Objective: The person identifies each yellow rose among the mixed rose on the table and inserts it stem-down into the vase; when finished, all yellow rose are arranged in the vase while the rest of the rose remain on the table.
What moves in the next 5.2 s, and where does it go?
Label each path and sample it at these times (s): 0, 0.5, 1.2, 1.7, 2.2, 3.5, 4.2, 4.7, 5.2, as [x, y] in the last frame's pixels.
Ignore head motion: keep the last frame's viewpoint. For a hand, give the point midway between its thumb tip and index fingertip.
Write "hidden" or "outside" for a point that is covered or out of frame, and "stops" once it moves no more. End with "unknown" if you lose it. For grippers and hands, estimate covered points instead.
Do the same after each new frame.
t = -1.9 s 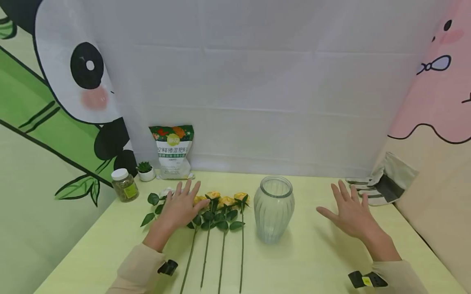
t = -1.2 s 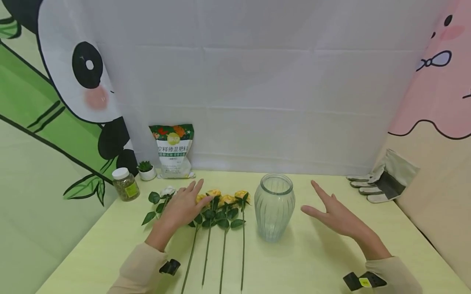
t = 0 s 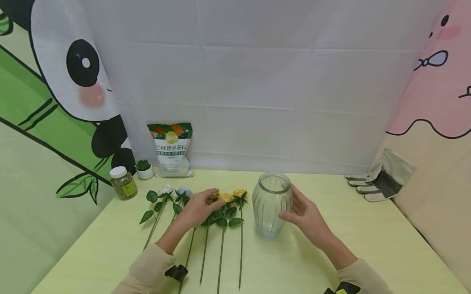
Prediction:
yellow rose with bare stem: [242, 226] [242, 226] [242, 226] [242, 226] [242, 226] [242, 217] [236, 197] [215, 176] [201, 161]
left hand: [216, 195] [220, 201] [229, 204] [234, 205] [236, 208] [234, 193] [217, 178] [193, 161] [175, 152]

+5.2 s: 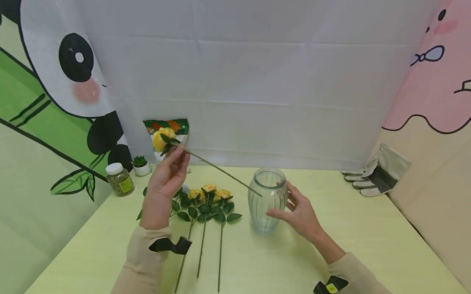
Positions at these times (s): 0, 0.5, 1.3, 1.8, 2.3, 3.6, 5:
yellow rose with bare stem: [197, 158] [201, 152] [223, 158] [238, 163] [248, 166] [257, 174] [257, 174]
left hand: [171, 148] [175, 147] [204, 152] [223, 158] [235, 159] [249, 165] [223, 175]

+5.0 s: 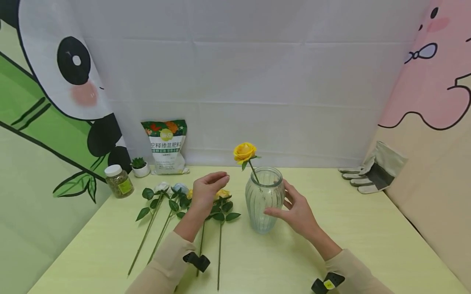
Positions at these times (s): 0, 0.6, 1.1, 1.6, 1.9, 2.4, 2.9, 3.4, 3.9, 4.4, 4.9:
yellow rose with leafy stem: [221, 225] [221, 225] [221, 225] [221, 225] [221, 225] [221, 222] [222, 214] [223, 205] [222, 198] stops
left hand: [221, 175] [209, 183] [211, 195] [217, 202] [216, 204] [215, 203] [213, 194] [210, 186] [208, 178] [210, 178] [212, 175]

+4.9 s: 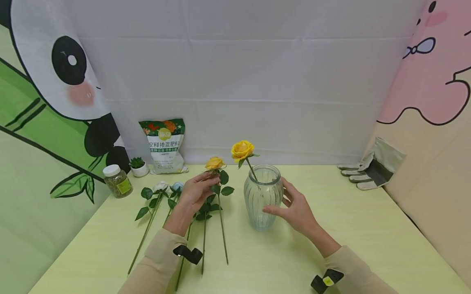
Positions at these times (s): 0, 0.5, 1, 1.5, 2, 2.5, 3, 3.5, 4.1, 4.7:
yellow rose with leafy stem: [219, 196] [219, 185] [214, 173] [200, 158] [202, 157] [219, 154] [230, 151] [239, 152] [248, 159] [251, 160]
left hand: [210, 174] [203, 165] [190, 155] [173, 150] [176, 150] [193, 148] [208, 139] [222, 137] [236, 141] [239, 142]

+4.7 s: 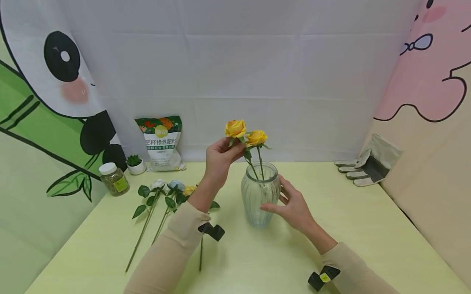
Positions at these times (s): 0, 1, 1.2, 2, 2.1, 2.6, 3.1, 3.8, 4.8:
yellow rose with leafy stem: [248, 158] [256, 165] stops
left hand: [236, 140] [248, 152] [247, 154] [242, 159] [241, 160] [224, 172] [203, 179] [186, 180] [184, 204]

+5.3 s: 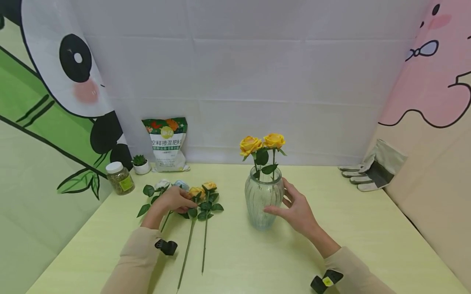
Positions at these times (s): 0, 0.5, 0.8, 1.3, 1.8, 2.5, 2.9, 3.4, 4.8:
yellow rose with leafy stem: [193, 221] [193, 221] [194, 221] [195, 220] [190, 215] [184, 205] [183, 197] [186, 181] [200, 145]
left hand: [189, 203] [187, 201] [191, 200] [191, 202] [190, 196] [178, 184] [174, 177] [169, 162] [174, 137]

